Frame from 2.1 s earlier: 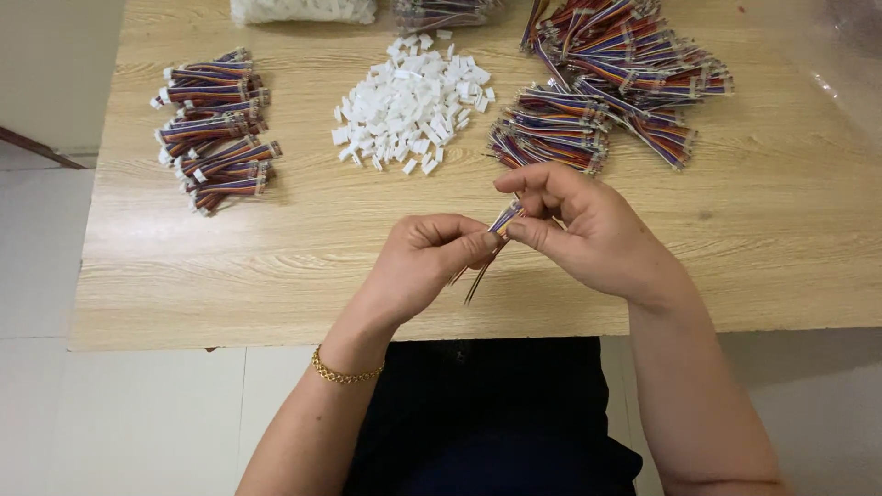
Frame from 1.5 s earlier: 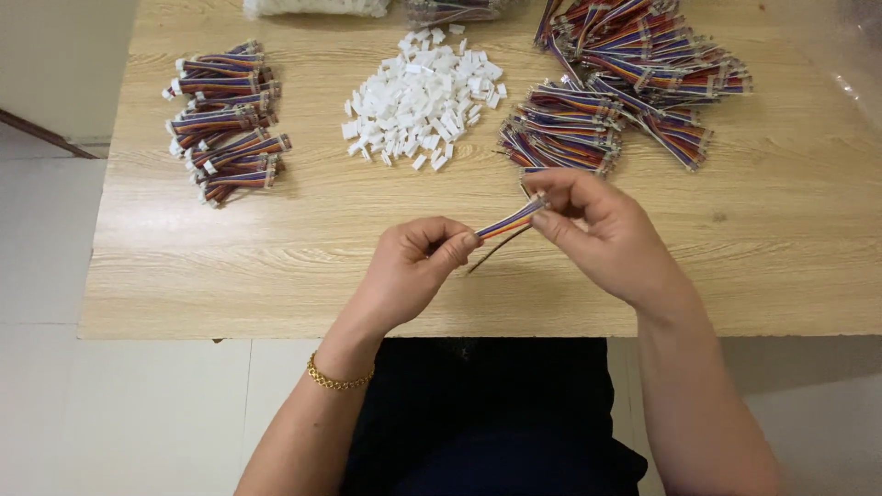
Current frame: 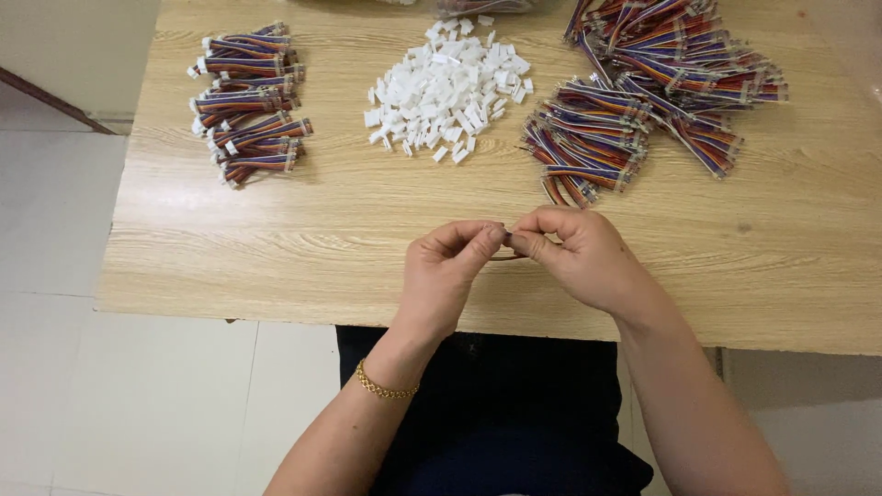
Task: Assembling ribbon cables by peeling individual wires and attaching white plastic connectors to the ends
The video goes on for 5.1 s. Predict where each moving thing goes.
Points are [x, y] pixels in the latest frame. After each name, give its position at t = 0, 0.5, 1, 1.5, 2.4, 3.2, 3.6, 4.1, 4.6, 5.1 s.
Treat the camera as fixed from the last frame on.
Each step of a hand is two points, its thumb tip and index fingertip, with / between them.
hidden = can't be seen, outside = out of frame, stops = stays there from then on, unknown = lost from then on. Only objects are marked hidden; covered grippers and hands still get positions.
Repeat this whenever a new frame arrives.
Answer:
multicolored ribbon cable: [515, 242] [515, 235] [512, 233] [509, 231] [512, 241] [508, 244] [505, 231] [488, 254] [493, 259] [497, 266]
left hand: [504, 231]/[502, 224] [505, 233]/[503, 226] [498, 231]/[502, 227] [495, 230]/[498, 228] [491, 226]/[499, 231] [467, 209]/[470, 212] [446, 156]/[442, 154] [475, 265]/[473, 253] [460, 251]/[468, 235] [478, 262]/[483, 258]
right hand: [510, 236]/[504, 243] [511, 232]/[507, 240] [507, 234]/[502, 239] [507, 233]/[507, 242] [512, 236]/[514, 247] [507, 240]/[506, 248] [505, 228]/[503, 237] [478, 249]/[478, 255] [493, 259]/[494, 268] [499, 268]/[502, 275]

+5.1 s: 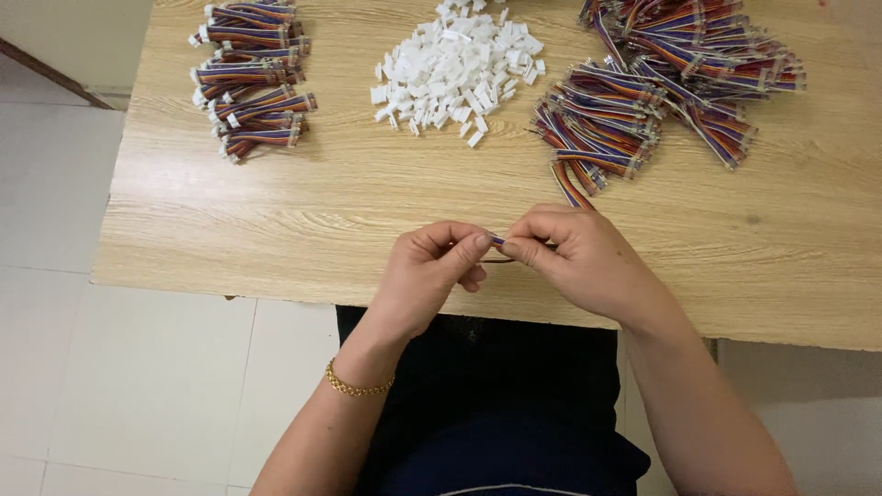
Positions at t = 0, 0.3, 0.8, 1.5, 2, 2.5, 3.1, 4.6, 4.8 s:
white plastic connector: [487, 236] [480, 234] [469, 231] [478, 236] [480, 238] [483, 237] [480, 237] [483, 228] [481, 224]
left hand: [482, 240]/[487, 237] [481, 238]/[484, 235] [462, 233]/[471, 213] [470, 232]/[480, 218] [473, 235]/[483, 221] [478, 237]/[482, 221] [474, 237]/[480, 222] [482, 234]/[486, 223] [480, 229]/[482, 219]

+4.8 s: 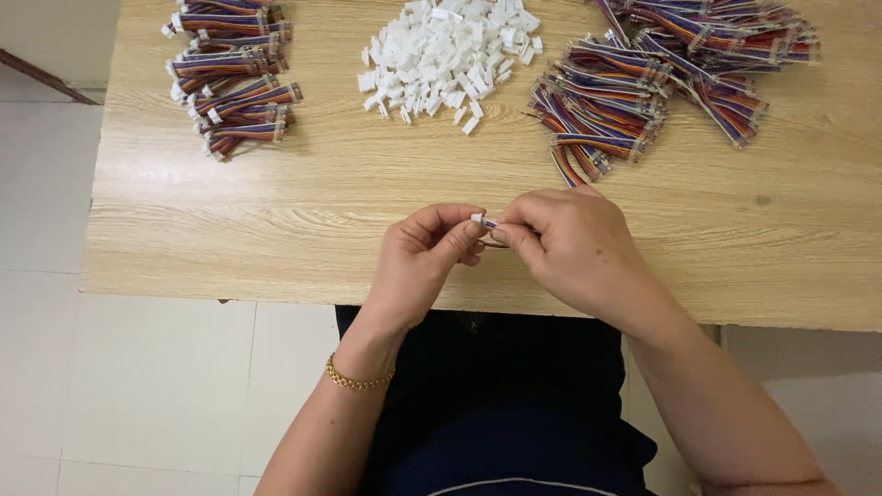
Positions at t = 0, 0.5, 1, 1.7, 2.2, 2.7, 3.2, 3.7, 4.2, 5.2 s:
multicolored ribbon cable: [498, 227] [498, 227] [498, 226] [500, 231] [495, 230] [493, 229] [489, 229] [498, 216] [501, 210] [505, 209]
white plastic connector: [478, 219] [477, 220] [478, 220] [476, 225] [476, 224] [473, 223] [471, 223] [458, 209] [465, 194] [470, 197]
left hand: [477, 224]/[479, 213] [476, 226]/[481, 218] [477, 227]/[483, 216] [476, 230]/[482, 219] [474, 231]/[478, 219] [473, 227]/[476, 218] [472, 230]/[475, 220] [445, 205]/[451, 193] [477, 219]/[483, 224] [478, 214]/[481, 217]
right hand: [505, 228]/[509, 236] [502, 228]/[501, 231] [503, 224]/[497, 231] [506, 225]/[506, 231] [503, 229]/[499, 239] [495, 225]/[499, 233] [487, 226]/[496, 231] [513, 220]/[508, 228] [509, 214]/[507, 222] [493, 222]/[495, 224]

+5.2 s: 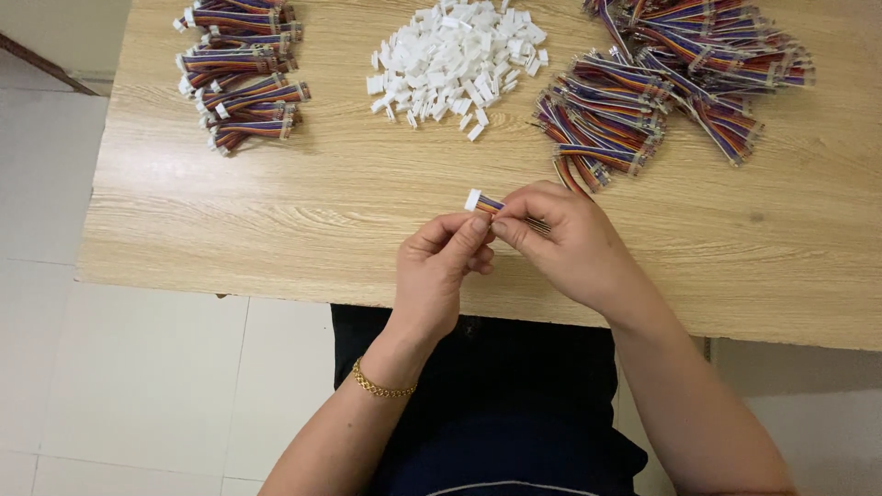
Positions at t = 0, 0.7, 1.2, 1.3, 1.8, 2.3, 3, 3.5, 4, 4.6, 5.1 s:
multicolored ribbon cable: [507, 214] [517, 221] [505, 225] [502, 225] [501, 228] [501, 230] [504, 227] [502, 226] [477, 209] [486, 231] [504, 230]
white plastic connector: [473, 200] [483, 207] [472, 215] [471, 219] [474, 227] [475, 228] [479, 222] [482, 220] [448, 205] hidden hidden
multicolored ribbon cable: [566, 178] [566, 178] [566, 178] [566, 178] [566, 178] [566, 178] [566, 178] [566, 178] [566, 178] [597, 190] [598, 212]
left hand: [479, 218]/[482, 220] [459, 212]/[467, 211] [465, 214]/[474, 205] [466, 220]/[476, 208] [469, 223]/[480, 213] [470, 225]/[479, 217] [476, 224]/[481, 212] [479, 224]/[483, 214] [443, 209]/[446, 196] [442, 230]/[444, 211] [546, 243]/[552, 211]
right hand: [495, 226]/[496, 228] [501, 233]/[505, 240] [503, 256]/[499, 258] [500, 253]/[500, 257] [504, 242]/[513, 254] [503, 242]/[509, 250] [503, 235]/[512, 247] [498, 233]/[510, 249] [485, 224]/[478, 216] [586, 228]/[613, 218] [602, 216]/[600, 206]

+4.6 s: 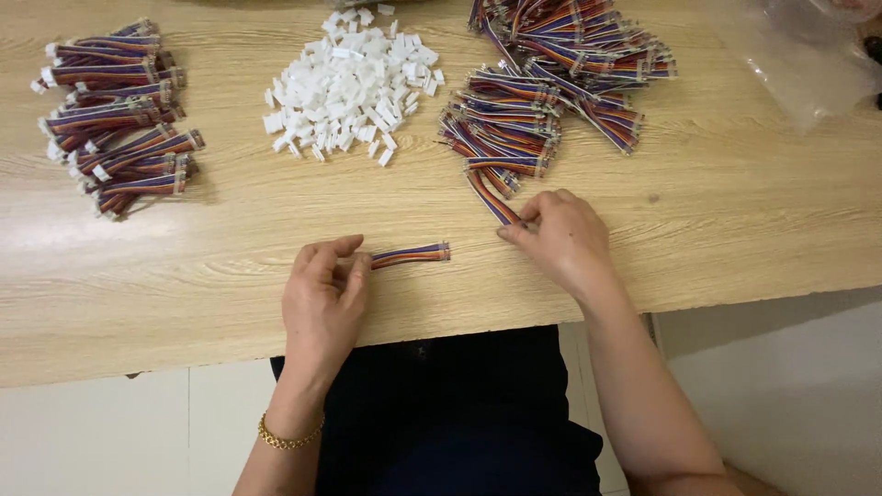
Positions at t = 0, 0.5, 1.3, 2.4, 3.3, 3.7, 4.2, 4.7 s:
multicolored ribbon cable: [493, 203] [488, 226] [432, 265] [447, 260] [414, 271] [443, 228] [453, 227] [417, 278]
white plastic connector: [386, 157] [386, 157] [386, 157] [386, 157] [386, 157] [385, 156] [397, 183] [366, 250]
left hand: [362, 261]/[361, 242] [459, 259]/[455, 230] [440, 275]/[448, 275] [426, 272]/[433, 277] [420, 268]/[421, 269] [394, 166]/[378, 155] [401, 191]/[389, 184] [361, 254]/[368, 239]
right hand: [503, 234]/[526, 220] [509, 223]/[508, 213] [452, 237]/[449, 224] [487, 219]/[487, 199] [429, 264]/[431, 270] [444, 235]/[441, 240] [446, 228]/[447, 239] [415, 271]/[417, 281]

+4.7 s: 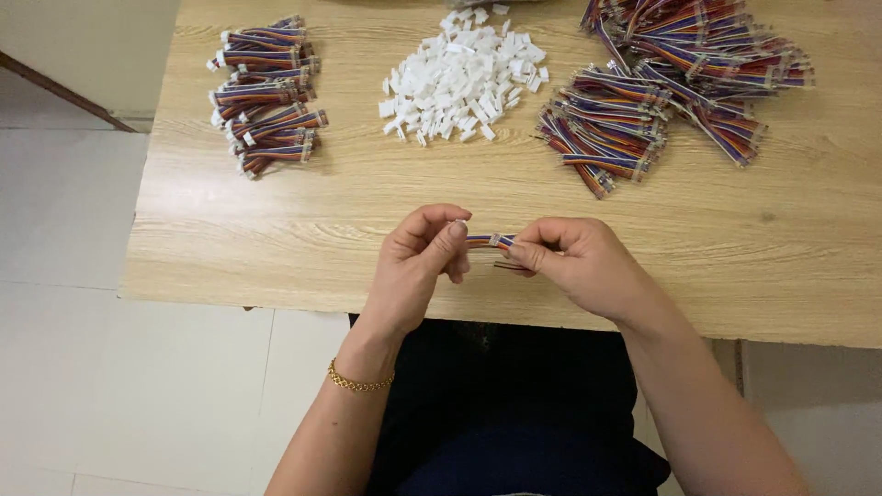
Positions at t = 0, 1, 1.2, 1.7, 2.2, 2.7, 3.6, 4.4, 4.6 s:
white plastic connector: [462, 226] [488, 249] [489, 250] stops
left hand: [459, 227]/[466, 215] [478, 241]/[493, 230] [480, 241]/[494, 231] [481, 243]/[495, 231] [481, 244]/[492, 232] [481, 243]/[492, 232] [487, 242]/[496, 230] stops

